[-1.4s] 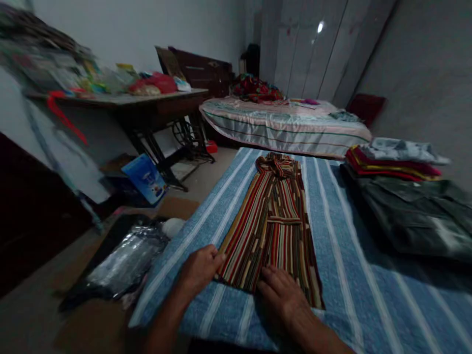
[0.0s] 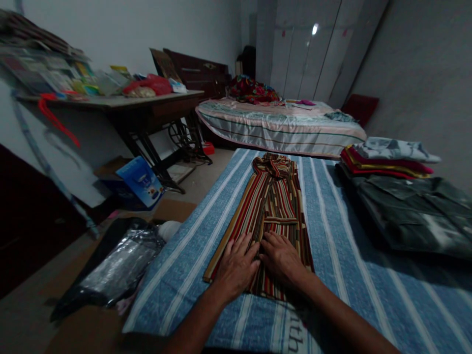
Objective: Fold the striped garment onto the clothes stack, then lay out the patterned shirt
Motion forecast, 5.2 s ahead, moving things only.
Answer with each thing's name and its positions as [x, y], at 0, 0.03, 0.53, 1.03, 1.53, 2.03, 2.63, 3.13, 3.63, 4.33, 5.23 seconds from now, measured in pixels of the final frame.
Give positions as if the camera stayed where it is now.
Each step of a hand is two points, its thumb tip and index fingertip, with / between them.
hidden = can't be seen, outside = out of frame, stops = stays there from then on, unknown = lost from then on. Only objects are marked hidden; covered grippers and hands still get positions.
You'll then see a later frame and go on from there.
right hand: [263, 253]/[260, 244] [263, 250]/[261, 244] [264, 201]/[266, 206] unknown

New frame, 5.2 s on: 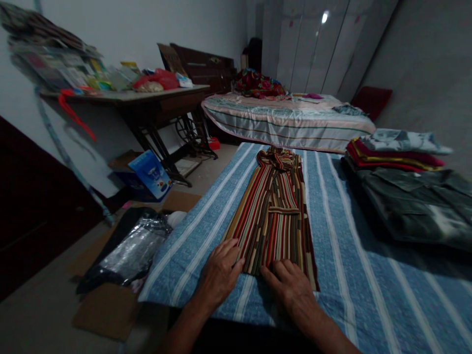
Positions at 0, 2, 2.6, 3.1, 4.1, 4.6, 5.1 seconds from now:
striped garment: [273, 209] [266, 197] [271, 189] [274, 181] stops
left hand: [240, 259]/[244, 253] [256, 235]/[253, 223] [266, 170]/[268, 171] [267, 175]/[269, 172] [266, 175]/[268, 167] [269, 174]/[269, 169] [270, 176]/[270, 171]
right hand: [269, 280]/[261, 268] [263, 194]/[262, 199] [276, 179]/[275, 179] [279, 166]/[276, 168] [316, 150]/[317, 149] unknown

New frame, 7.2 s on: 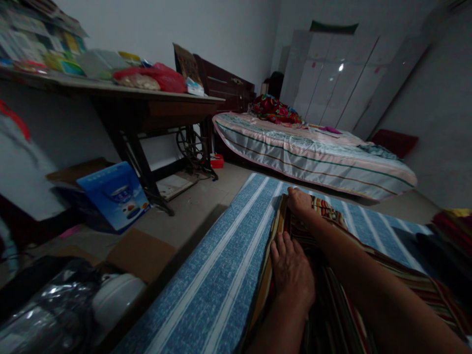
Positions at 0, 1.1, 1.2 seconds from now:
striped garment: [319, 275] [317, 263] [318, 264]

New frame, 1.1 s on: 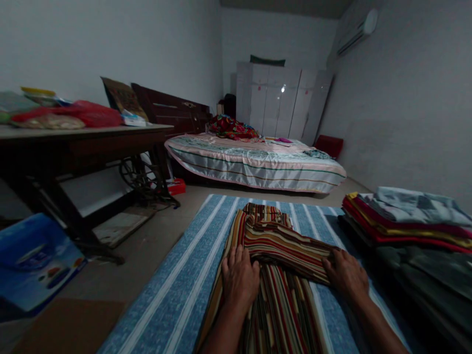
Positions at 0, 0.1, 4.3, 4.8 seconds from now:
striped garment: [271, 270] [272, 271] [260, 272] [263, 271]
left hand: [252, 262]/[248, 249] [251, 262]/[248, 249] [243, 214]/[239, 212] [241, 209]/[240, 213]

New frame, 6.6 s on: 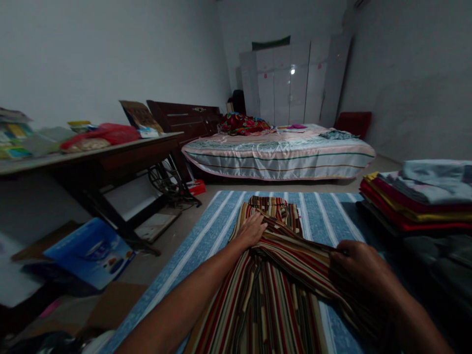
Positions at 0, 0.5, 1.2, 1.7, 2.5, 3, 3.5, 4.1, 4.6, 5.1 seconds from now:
striped garment: [267, 265] [264, 272] [268, 274] [271, 274] [267, 275] [271, 274] [271, 272] [273, 270] [268, 266] [269, 264]
left hand: [265, 224]/[266, 221] [254, 229]/[256, 226] [256, 254]/[257, 253] [260, 263]/[264, 261] [255, 266]/[262, 265] [255, 262]/[262, 261] [256, 259]/[264, 260] [266, 261]/[264, 266] [266, 225]/[264, 223] [272, 223]/[264, 218]
right hand: [334, 252]/[334, 257] [290, 267]/[286, 260] [288, 266]/[286, 262] [287, 267]/[286, 262] [286, 275]/[284, 261] [296, 274]/[285, 258] [298, 270]/[287, 256] [287, 267]/[287, 271] stops

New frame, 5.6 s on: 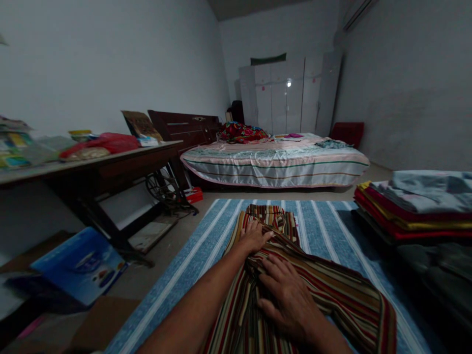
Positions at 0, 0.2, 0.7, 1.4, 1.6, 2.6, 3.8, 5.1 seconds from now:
right hand: [264, 303]/[257, 279] [258, 309]/[252, 277] [256, 314]/[249, 285] [256, 314]/[249, 287] [256, 314]/[249, 284] [258, 313]/[244, 287] [256, 314]/[243, 285] [285, 270]/[280, 268]

